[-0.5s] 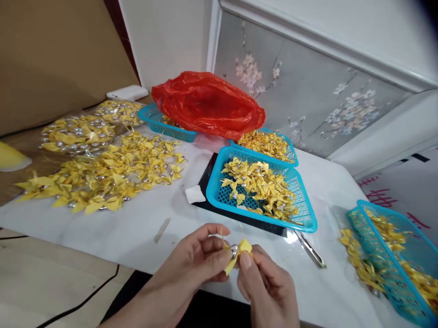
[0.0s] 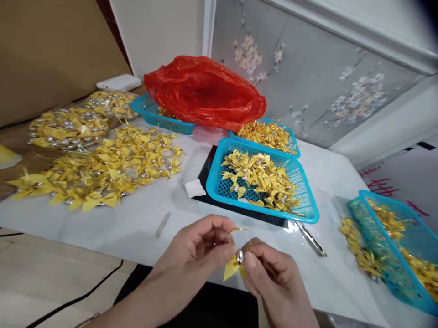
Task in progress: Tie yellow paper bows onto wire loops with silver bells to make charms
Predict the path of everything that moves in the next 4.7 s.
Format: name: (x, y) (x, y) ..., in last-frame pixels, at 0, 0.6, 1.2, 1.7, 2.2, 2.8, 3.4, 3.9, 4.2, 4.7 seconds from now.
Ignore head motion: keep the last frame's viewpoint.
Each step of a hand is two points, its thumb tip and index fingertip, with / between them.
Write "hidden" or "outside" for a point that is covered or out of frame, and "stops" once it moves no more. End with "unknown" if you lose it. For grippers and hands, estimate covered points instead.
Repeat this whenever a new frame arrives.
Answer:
yellow bow charm with silver bell and wire loop: (237, 261) (241, 264) (242, 261) (241, 263) (240, 270) (237, 275) (239, 266) (227, 241) (219, 230) (216, 228)
left hand: (236, 239)/(235, 232) (241, 259)/(228, 260) (236, 258)/(243, 254) (226, 276)/(238, 270) (243, 273)/(237, 261) (238, 289)/(237, 251) (239, 255)/(236, 258) (231, 249)/(227, 239) (217, 241)/(225, 234) (212, 242)/(222, 238)
right hand: (250, 250)/(243, 274) (250, 258)/(245, 280) (254, 261)/(242, 278) (255, 268)/(245, 275) (255, 269)/(246, 291) (254, 269)/(249, 302) (258, 261)/(241, 265) (259, 253)/(247, 268) (256, 240)/(244, 248) (261, 249)/(241, 246)

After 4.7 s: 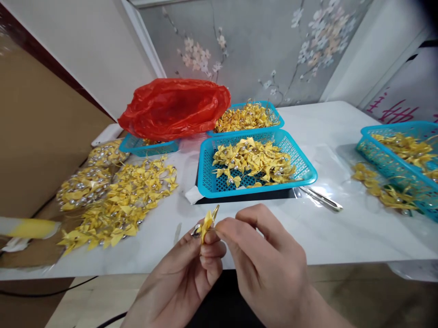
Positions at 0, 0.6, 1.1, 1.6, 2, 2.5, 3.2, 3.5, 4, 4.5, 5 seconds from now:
yellow bow charm with silver bell and wire loop: (206, 225) (211, 229) (221, 230) (222, 231) (223, 231) (221, 232) (220, 235) (221, 233) (220, 236) (228, 236) (228, 237)
left hand: (210, 238)/(208, 232) (208, 243)/(207, 229) (217, 234)/(213, 227) (217, 237)/(215, 234) (218, 236)/(215, 237) (223, 238)/(217, 239) (226, 238)/(220, 240) (226, 240)/(220, 240) (227, 236)/(222, 242) (227, 233)/(231, 236) (225, 235)/(227, 236)
right hand: (235, 231)/(216, 234) (239, 231)/(219, 240) (239, 230)/(225, 239) (236, 233)/(228, 250) (243, 235)/(235, 257) (236, 236)/(221, 246) (235, 241)/(218, 246) (238, 243)/(219, 243) (236, 242)/(224, 254) (240, 245)/(229, 256) (238, 245)/(224, 250)

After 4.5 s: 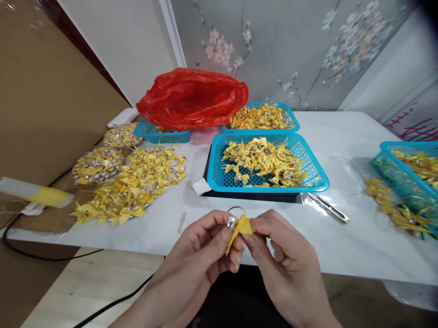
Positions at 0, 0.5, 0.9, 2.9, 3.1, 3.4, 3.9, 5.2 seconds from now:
yellow bow charm with silver bell and wire loop: (238, 226) (238, 227) (245, 248) (198, 202) (197, 202) (226, 229) (224, 224) (226, 220)
left hand: (238, 223)/(241, 227) (236, 224)/(237, 226) (243, 248)/(248, 240) (200, 204)/(207, 199) (200, 204)/(207, 201) (230, 236)/(227, 224) (231, 230)/(227, 223) (233, 229)/(231, 222)

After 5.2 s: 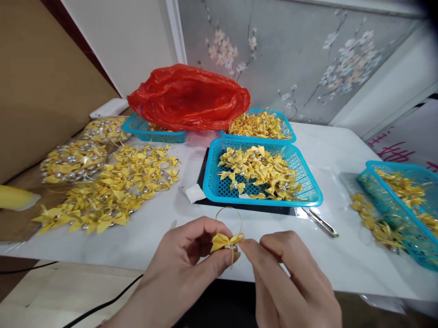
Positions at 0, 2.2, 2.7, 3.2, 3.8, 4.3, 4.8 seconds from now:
yellow bow charm with silver bell and wire loop: (228, 241) (232, 248) (230, 249) (232, 252) (236, 277) (227, 279) (229, 255)
left hand: (233, 250)/(232, 242) (228, 254)/(231, 252) (223, 251)/(227, 256) (228, 255)/(234, 255) (238, 284)/(236, 274) (231, 293)/(232, 270) (238, 279)/(235, 252)

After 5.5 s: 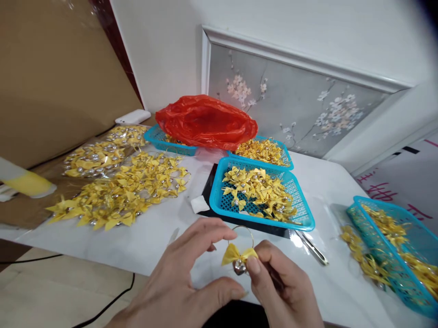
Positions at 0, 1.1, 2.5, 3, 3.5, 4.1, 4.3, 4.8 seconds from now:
yellow bow charm with silver bell and wire loop: (239, 258) (224, 229) (228, 246) (227, 240) (230, 231) (223, 236) stops
left hand: (239, 276)/(232, 239) (224, 234)/(212, 224) (223, 241)/(229, 245) (222, 248)/(229, 249) (237, 241)/(233, 249) (228, 243)/(221, 261) (226, 237)/(219, 253) (227, 234)/(220, 250)
right hand: (247, 255)/(245, 281) (309, 243)/(308, 238) (314, 245)/(300, 232) unknown

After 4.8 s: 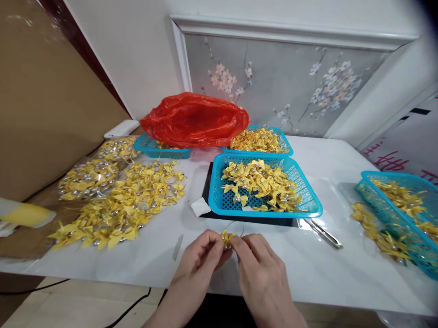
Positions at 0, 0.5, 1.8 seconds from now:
yellow bow charm with silver bell and wire loop: (228, 239) (229, 241) (234, 247)
right hand: (241, 249)/(228, 239) (245, 248)/(227, 241) (282, 212)/(284, 222)

